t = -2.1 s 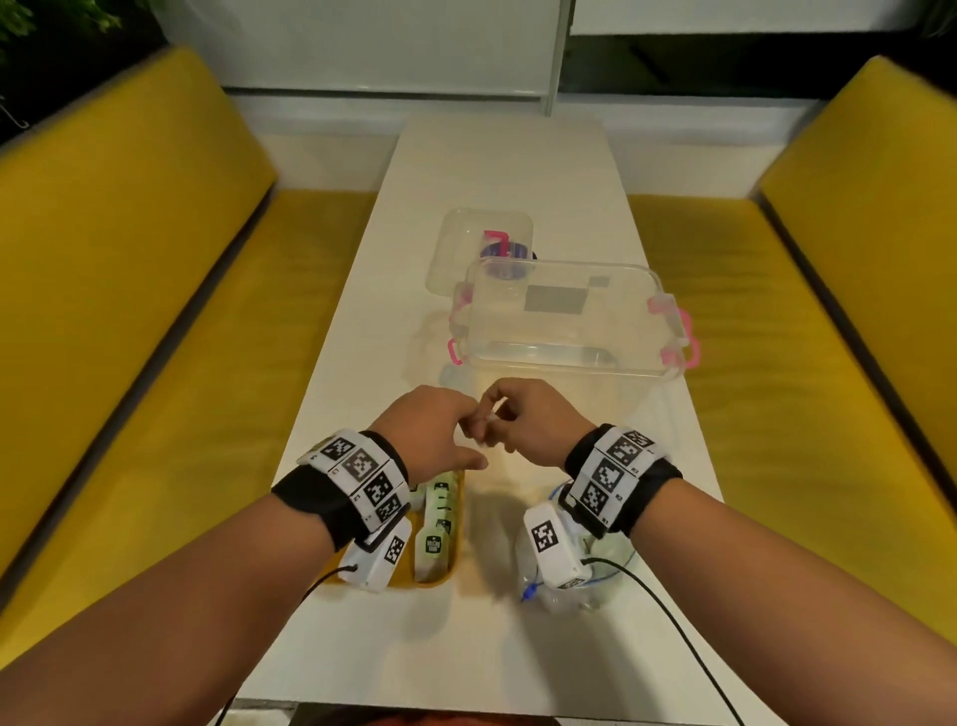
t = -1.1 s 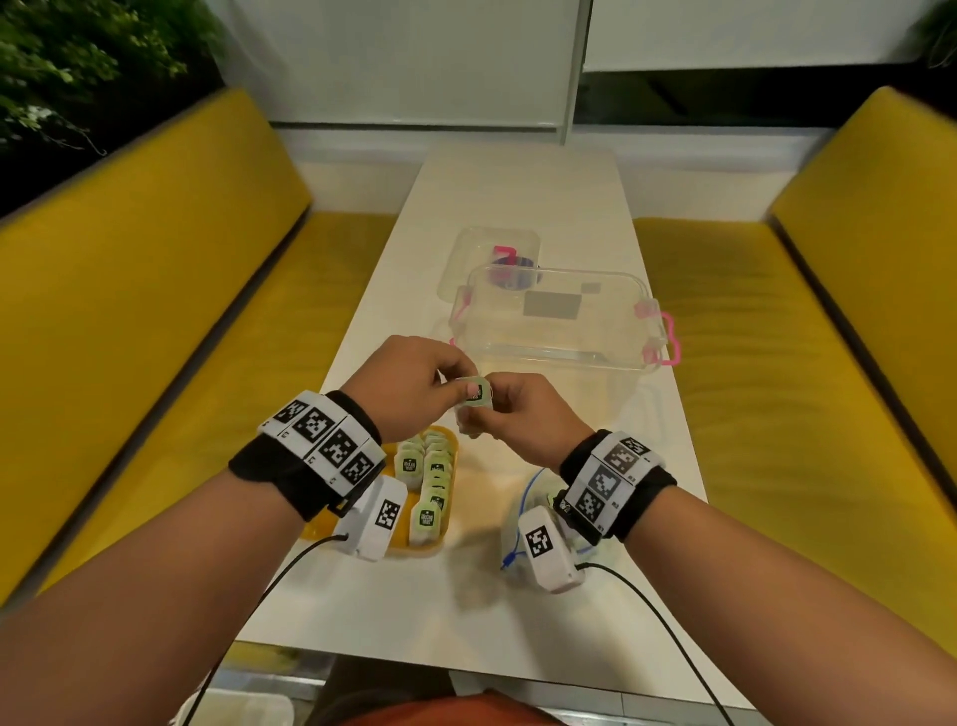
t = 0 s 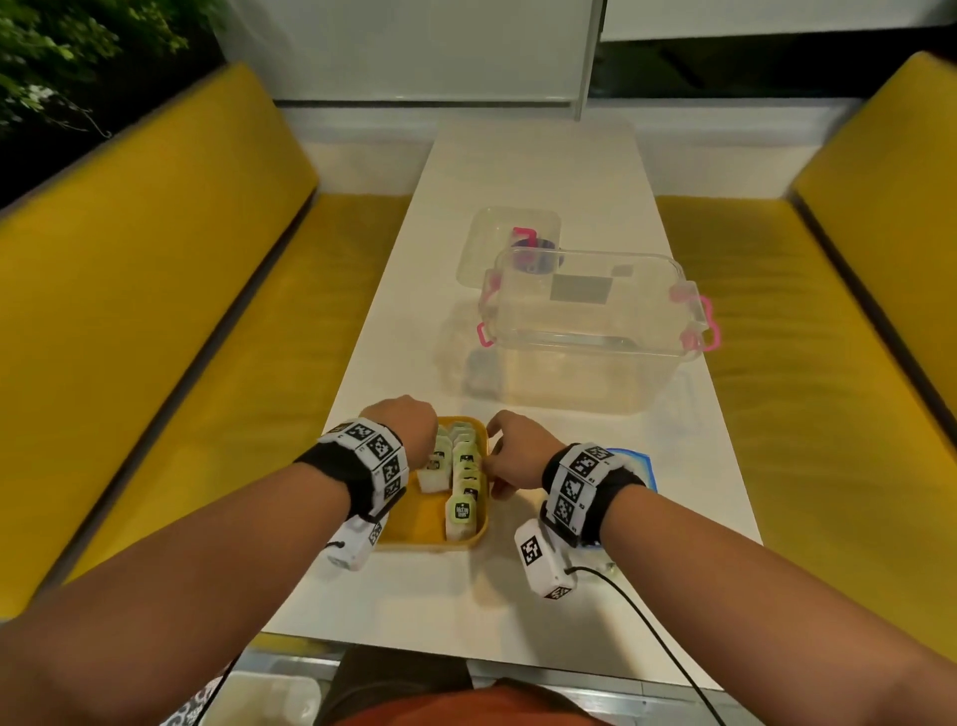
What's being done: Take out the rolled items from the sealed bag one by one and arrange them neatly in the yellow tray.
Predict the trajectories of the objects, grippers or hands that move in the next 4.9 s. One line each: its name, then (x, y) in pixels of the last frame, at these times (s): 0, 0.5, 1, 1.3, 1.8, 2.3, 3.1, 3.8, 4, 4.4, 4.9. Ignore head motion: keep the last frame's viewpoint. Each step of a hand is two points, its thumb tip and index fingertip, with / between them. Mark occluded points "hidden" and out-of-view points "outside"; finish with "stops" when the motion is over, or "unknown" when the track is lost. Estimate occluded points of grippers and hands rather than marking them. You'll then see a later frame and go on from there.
clear zip bag with blue seal: (628, 473) (628, 473) (596, 517) (614, 509) (619, 514) (633, 533) (637, 533) (639, 467) stops
small pale green rolled packet: hidden hidden hidden hidden hidden hidden (650, 473) (574, 431) (533, 423) (434, 468) (434, 477)
small pale green rolled packet: hidden hidden hidden hidden hidden hidden (676, 470) (598, 438) (558, 427) (536, 432) (501, 435)
left hand: (418, 454)/(418, 452) (450, 430)/(439, 426) (590, 481)/(597, 473) (576, 482)/(593, 448) (593, 486)/(599, 460) (622, 492)/(644, 492) (635, 461)/(627, 458) (573, 421)/(569, 413) (531, 414)/(529, 411) (427, 458)/(426, 448) (425, 467)/(426, 459)
right hand: (484, 465)/(486, 439) (504, 438)/(505, 419) (628, 496)/(630, 480) (657, 517)/(637, 466) (651, 517)/(636, 477) (658, 511)/(660, 504) (662, 469)/(674, 483) (551, 447)/(557, 439) (515, 437)/(521, 438) (537, 415)/(517, 437) (503, 438)/(503, 435)

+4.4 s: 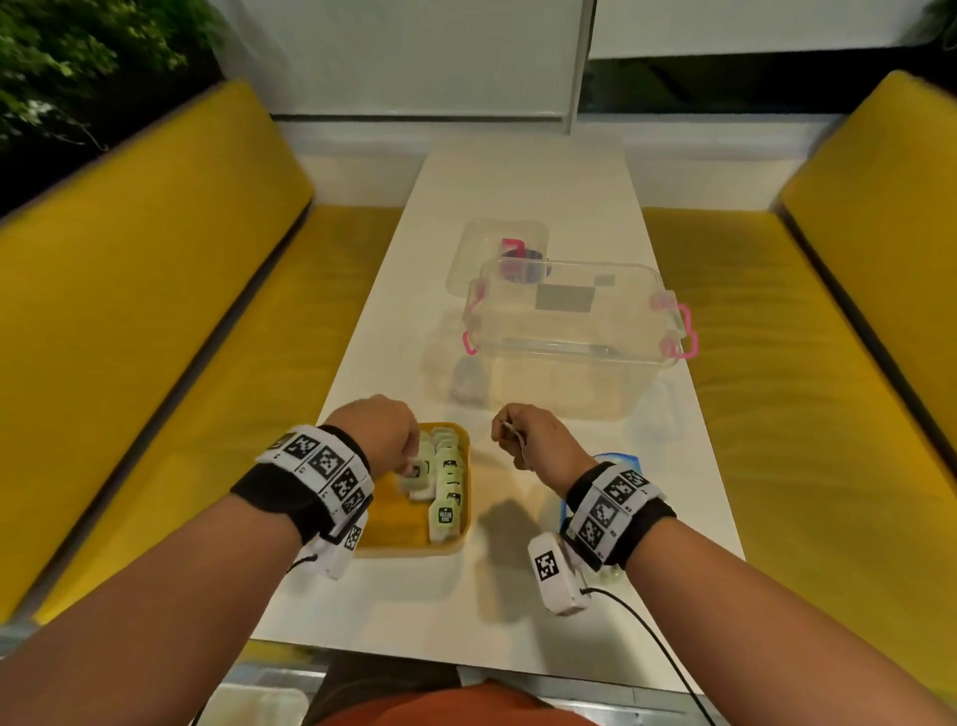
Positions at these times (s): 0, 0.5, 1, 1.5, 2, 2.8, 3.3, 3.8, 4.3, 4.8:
clear zip bag with blue seal: (613, 470) (613, 470) (613, 470) (613, 470) (613, 470) (613, 470) (612, 528) (615, 505) (606, 524) (606, 529)
small pale green rolled packet: (514, 437) (482, 440) (456, 436) (443, 437) (411, 508) (420, 503) stops
left hand: (410, 464)/(409, 454) (409, 473)/(410, 465) (458, 430)/(456, 421) (438, 423)/(436, 421) (400, 497)/(406, 488) (522, 440)/(518, 436) (578, 516)/(590, 497) (581, 541)/(589, 472) (573, 549)/(567, 501) (599, 510)/(603, 512)
right hand: (516, 420)/(497, 442) (485, 443)/(484, 440) (454, 442)/(460, 445) (450, 448)/(457, 443) (463, 468)/(469, 446) (558, 451)/(554, 436) (626, 537)/(637, 521) (632, 540)/(637, 486) (639, 553)/(633, 503) (624, 530)/(620, 518)

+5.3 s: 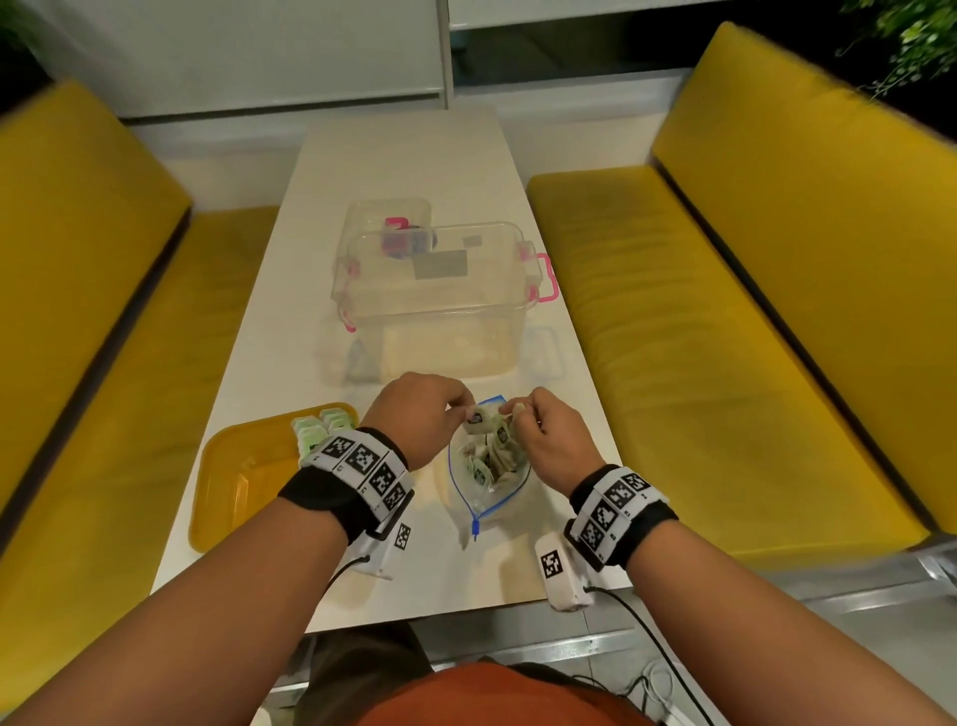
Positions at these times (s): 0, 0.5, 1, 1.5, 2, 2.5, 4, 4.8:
clear zip bag with blue seal: (487, 464) (470, 416) stops
small pale green rolled packet: (477, 418) (435, 383) (368, 400) (311, 415) (296, 508) (311, 492) hidden hidden
small pale green rolled packet: (510, 410) (468, 397) (408, 406) (350, 415) (362, 400) (363, 401) (313, 511) (313, 502)
left hand: (472, 403)/(472, 409) (426, 360)/(431, 366) (357, 378)/(357, 377) (295, 397)/(297, 397) (282, 491)/(288, 498) (304, 461)/(305, 466) (307, 493)/(294, 484) (313, 492)/(294, 477)
right hand: (521, 406)/(525, 422) (429, 402)/(435, 402) (367, 412)/(366, 420) (316, 426)/(316, 425) (356, 411)/(354, 414) (359, 403)/(366, 420) (355, 441)/(358, 419) (366, 429)/(368, 410)

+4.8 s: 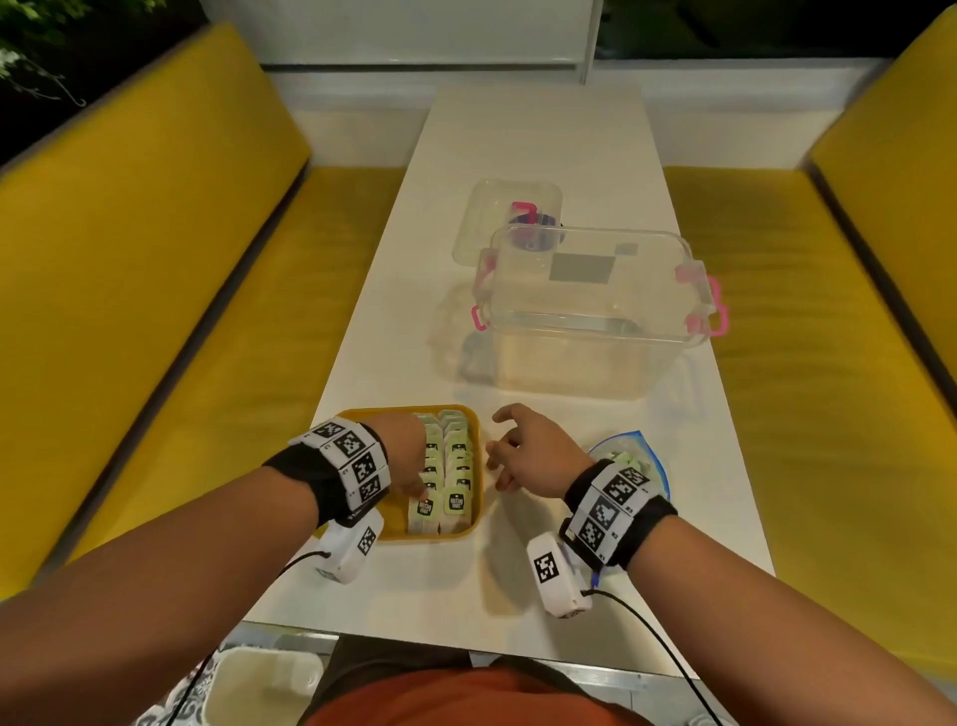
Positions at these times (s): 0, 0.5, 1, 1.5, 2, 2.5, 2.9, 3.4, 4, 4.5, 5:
clear zip bag with blue seal: (630, 469) (629, 512) (632, 508) (616, 528) (620, 522) (612, 506) stops
small pale green rolled packet: hidden hidden hidden (657, 479) (700, 470) (697, 478) (666, 450) (561, 420) (488, 419) (484, 425) (457, 391)
small pale green rolled packet: hidden hidden hidden hidden (642, 483) (668, 473) (621, 438) (524, 423) (389, 436) (398, 430) (390, 427)
left hand: (428, 497)/(408, 475) (608, 467)/(615, 460) (647, 478)/(620, 461) (657, 466)/(652, 468) (637, 483)/(621, 467) (658, 460)/(653, 461) (610, 418)/(607, 417) (512, 400)/(515, 403) (372, 408)/(379, 420) (393, 409)/(386, 413) (440, 390)/(437, 373)
right hand: (491, 444)/(492, 421) (644, 458)/(636, 448) (660, 510)/(645, 472) (638, 495)/(641, 458) (685, 475)/(702, 477) (653, 484)/(659, 458) (619, 443)/(621, 440) (524, 418)/(530, 421) (468, 422)/(478, 401) (471, 433)/(473, 412) (451, 395)/(455, 399)

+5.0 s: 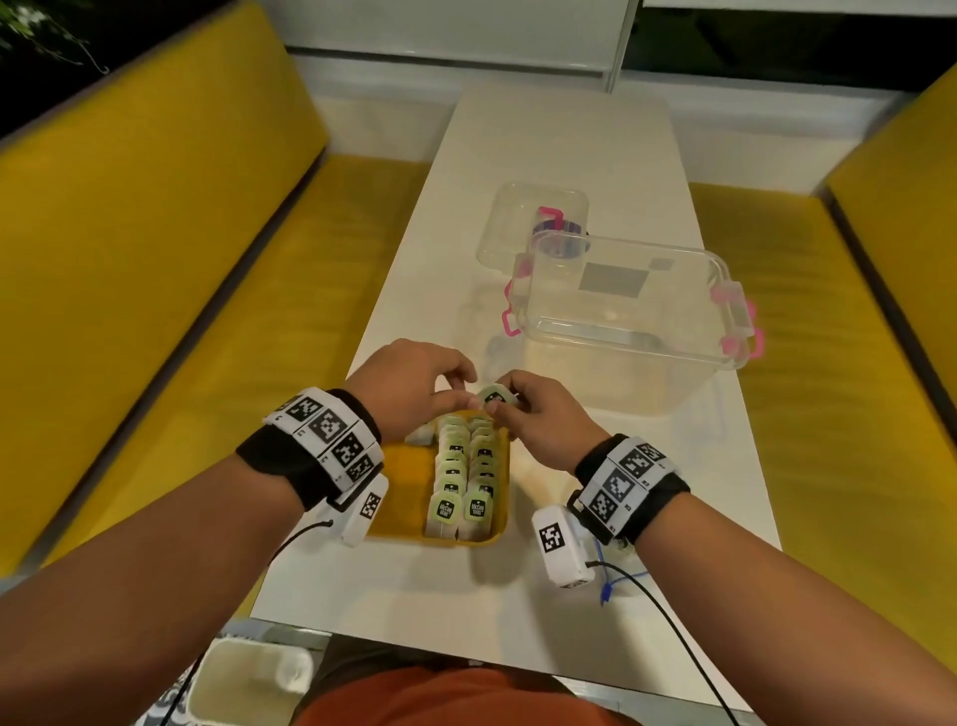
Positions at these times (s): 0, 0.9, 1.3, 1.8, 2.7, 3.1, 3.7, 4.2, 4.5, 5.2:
clear zip bag with blue seal: (619, 557) (619, 557) (619, 557) (619, 557) (619, 557) (645, 521) (646, 525) (658, 534) (655, 536) (652, 527)
small pale green rolled packet: (495, 398) (403, 434) (424, 437) (426, 431) (430, 436) stops
small pale green rolled packet: hidden hidden hidden hidden hidden hidden hidden (663, 499) (658, 502) (738, 492)
left hand: (478, 397)/(474, 379) (392, 402)/(398, 414) (406, 409)/(402, 410) (442, 445)/(405, 442) (585, 458)/(556, 453) (614, 500)/(626, 470) (609, 491)/(618, 481) (649, 498)/(636, 493) (646, 506)/(638, 501) (653, 522)/(641, 503)
right hand: (486, 401)/(491, 406) (495, 426)/(503, 399) (501, 432)/(496, 420) (502, 434)/(496, 424) (618, 427)/(608, 401) (674, 524)/(659, 473) (670, 524)/(664, 476) (664, 518)/(669, 477) (666, 523)/(667, 482) (738, 507)/(741, 498)

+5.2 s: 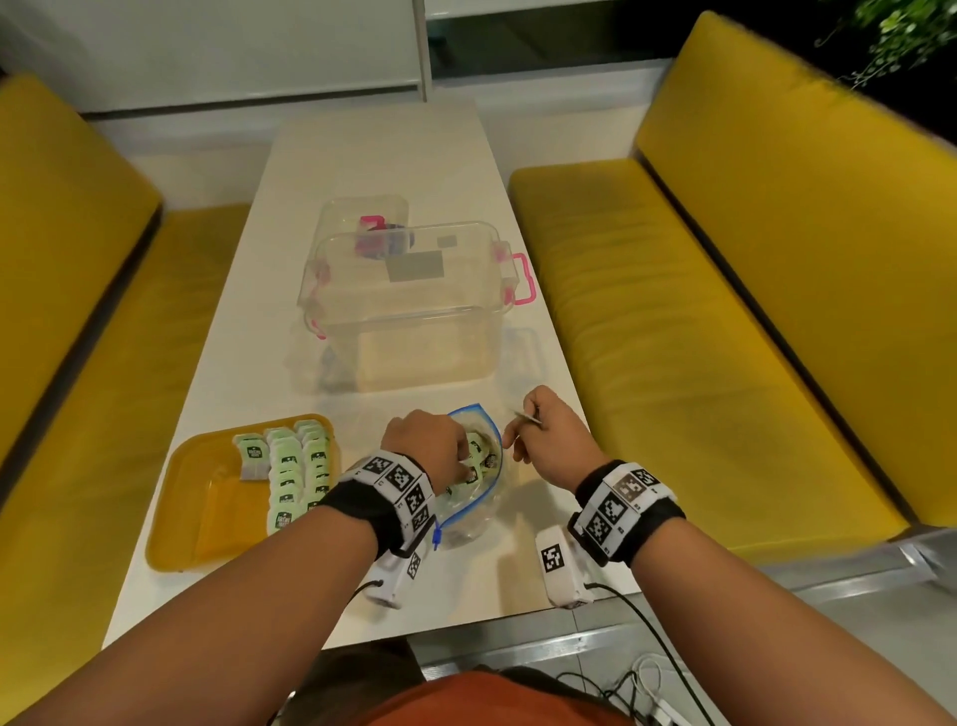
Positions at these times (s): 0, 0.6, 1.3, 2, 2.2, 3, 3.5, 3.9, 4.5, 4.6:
clear zip bag with blue seal: (470, 472) (428, 465) (428, 465) (428, 465) (428, 465) (428, 465) (428, 465) (428, 465) (428, 465) (446, 467)
small pale green rolled packet: (526, 418) (479, 415) (347, 406) (335, 388) (330, 392) (255, 409) (218, 482) (248, 476) (243, 466) (241, 464)
small pale green rolled packet: hidden (447, 410) (301, 406) (233, 466) (245, 463) (231, 463) (231, 463) hidden hidden hidden
left hand: (473, 467)/(464, 454) (449, 396)/(445, 396) (299, 395)/(295, 395) (216, 454)/(230, 457) (236, 445)/(242, 449) (253, 398)/(257, 395) (209, 464)/(219, 468) (238, 454)/(249, 458) (377, 409)/(375, 413) (415, 427)/(414, 427)
right hand: (532, 430)/(527, 422) (444, 424)/(446, 416) (318, 414)/(323, 415) (338, 398)/(348, 392) (330, 401)/(336, 402) (270, 425)/(279, 426) (307, 445)/(325, 406) (318, 458)/(329, 410) (414, 401)/(412, 393) (448, 415)/(444, 405)

